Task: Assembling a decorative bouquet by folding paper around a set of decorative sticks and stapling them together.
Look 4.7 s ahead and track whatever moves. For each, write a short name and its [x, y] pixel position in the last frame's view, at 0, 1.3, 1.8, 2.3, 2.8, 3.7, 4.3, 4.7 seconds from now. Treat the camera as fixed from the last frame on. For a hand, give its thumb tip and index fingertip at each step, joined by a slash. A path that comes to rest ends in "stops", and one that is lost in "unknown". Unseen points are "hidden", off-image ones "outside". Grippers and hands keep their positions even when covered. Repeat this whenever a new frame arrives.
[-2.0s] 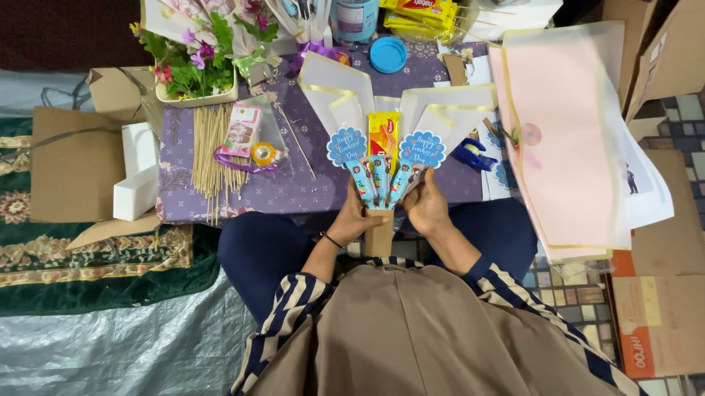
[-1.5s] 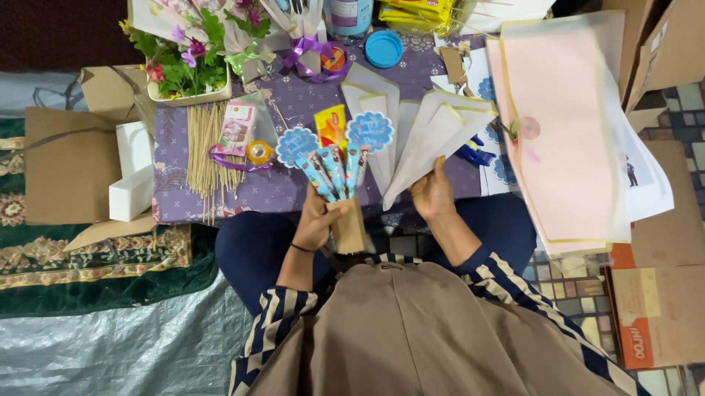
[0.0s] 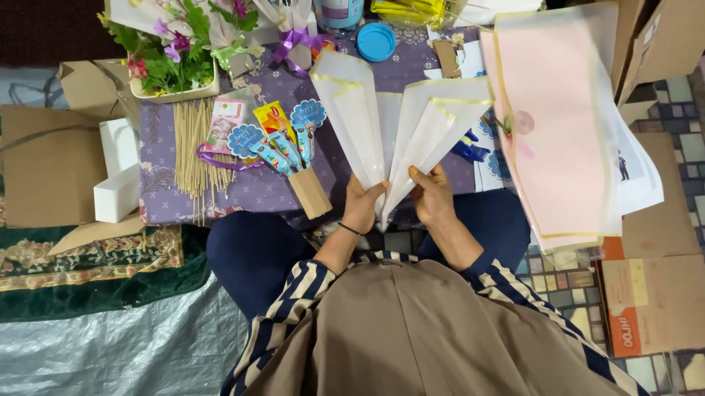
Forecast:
folded white wrapping paper with gold trim: [393, 134] [397, 132] [395, 136] [402, 130] [399, 127] [403, 134] [413, 134] [421, 121]
left hand: [387, 184]/[371, 163] [398, 203]/[391, 183] [372, 178]/[373, 178] [384, 178]/[380, 184] [386, 179]/[373, 169] [394, 189]/[387, 181] [402, 216]/[393, 201] [401, 229]/[394, 200]
right hand: [412, 169]/[420, 160] [408, 170]/[420, 161] [405, 169]/[417, 163] [403, 173]/[415, 164] [400, 172]/[412, 166] [392, 175]/[409, 165] [400, 168]/[419, 159] [404, 160]/[424, 153]

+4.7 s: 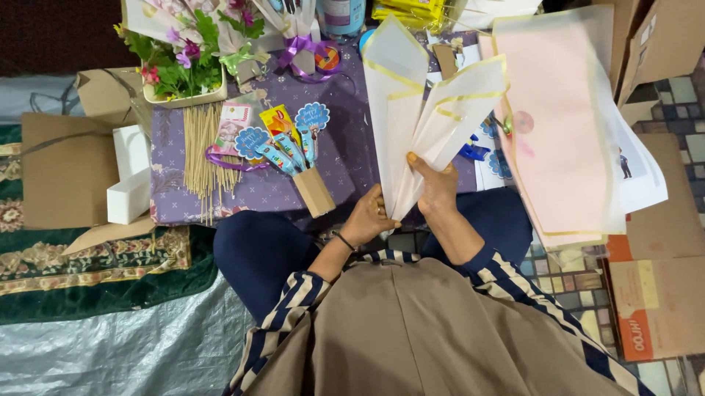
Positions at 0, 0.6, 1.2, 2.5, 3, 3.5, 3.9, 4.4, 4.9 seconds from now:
snack bouquet with blue tags and cardboard base: [292, 154] [292, 154] [292, 154] [385, 154] [408, 147] [354, 136] [331, 139] [302, 137] [302, 137]
folded white wrapping paper with gold trim: [421, 119] [414, 116] [412, 110] [446, 68] [454, 59] [467, 66] [461, 83] [396, 111] [365, 114]
left hand: [402, 225]/[395, 196] [395, 191]/[393, 189] [348, 179]/[339, 173] [383, 211]/[371, 175] [400, 200]/[385, 165] [371, 186]/[354, 161] [353, 168]/[329, 159] [377, 178]/[372, 157] [368, 179]/[359, 155]
right hand: [405, 157]/[425, 150] [402, 159]/[416, 149] [396, 165]/[409, 156] [426, 127]/[440, 125] [420, 142]/[436, 137] [432, 129]/[448, 122] [447, 135]/[455, 115] [418, 165]/[417, 138] [435, 142]/[409, 132]

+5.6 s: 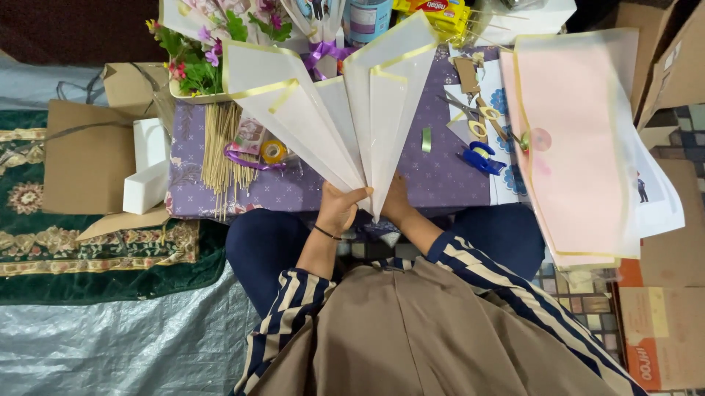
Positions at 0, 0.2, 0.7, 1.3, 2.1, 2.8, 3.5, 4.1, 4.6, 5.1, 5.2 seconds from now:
snack bouquet with blue tags and cardboard base: [395, 136] [409, 134] [442, 131] [388, 169] [375, 170] [369, 174] [368, 171] [364, 168] [362, 167] [371, 159] [375, 154]
folded white wrapping paper with gold trim: [347, 116] [335, 115] [332, 133] [365, 151] [362, 152] [359, 153] [361, 150] [359, 151] [358, 150] [365, 144] [365, 144]
left hand: [376, 194]/[355, 161] [367, 192]/[344, 159] [359, 195]/[341, 170] [374, 184]/[370, 171] [357, 191]/[336, 174] [373, 209]/[360, 206] [356, 197]/[348, 202] [357, 202]/[360, 201] [354, 202]/[358, 204] [354, 203]/[348, 192] [353, 199]/[344, 189]
right hand: [365, 191]/[376, 161] [367, 188]/[381, 151] [434, 179]/[461, 143] [397, 220]/[409, 181] [378, 221]/[390, 184] [380, 217]/[382, 189] [377, 217]/[392, 194] [374, 212]/[388, 193] [380, 211]/[383, 200] [382, 217]/[391, 192] [382, 216]/[392, 189]

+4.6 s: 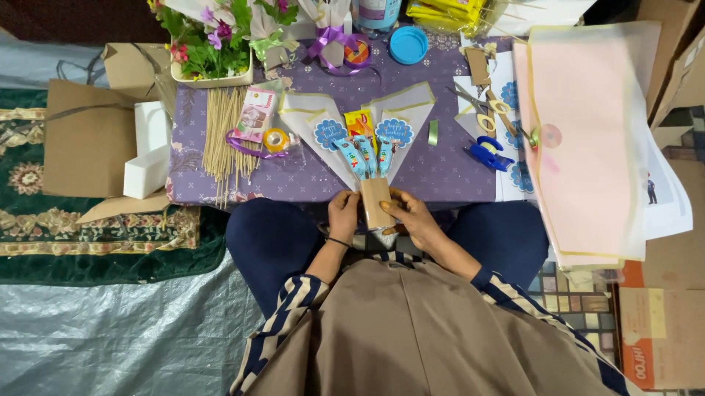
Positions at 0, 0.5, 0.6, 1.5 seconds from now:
snack bouquet with blue tags and cardboard base: [367, 158] [375, 150] [378, 146] [381, 145]
left hand: [356, 194]/[360, 195] [356, 194]/[350, 183] [356, 191]/[346, 181] [382, 195]/[372, 173]
right hand: [383, 204]/[386, 192] [384, 210]/[394, 184] [384, 209]/[396, 182] [410, 193]/[412, 174]

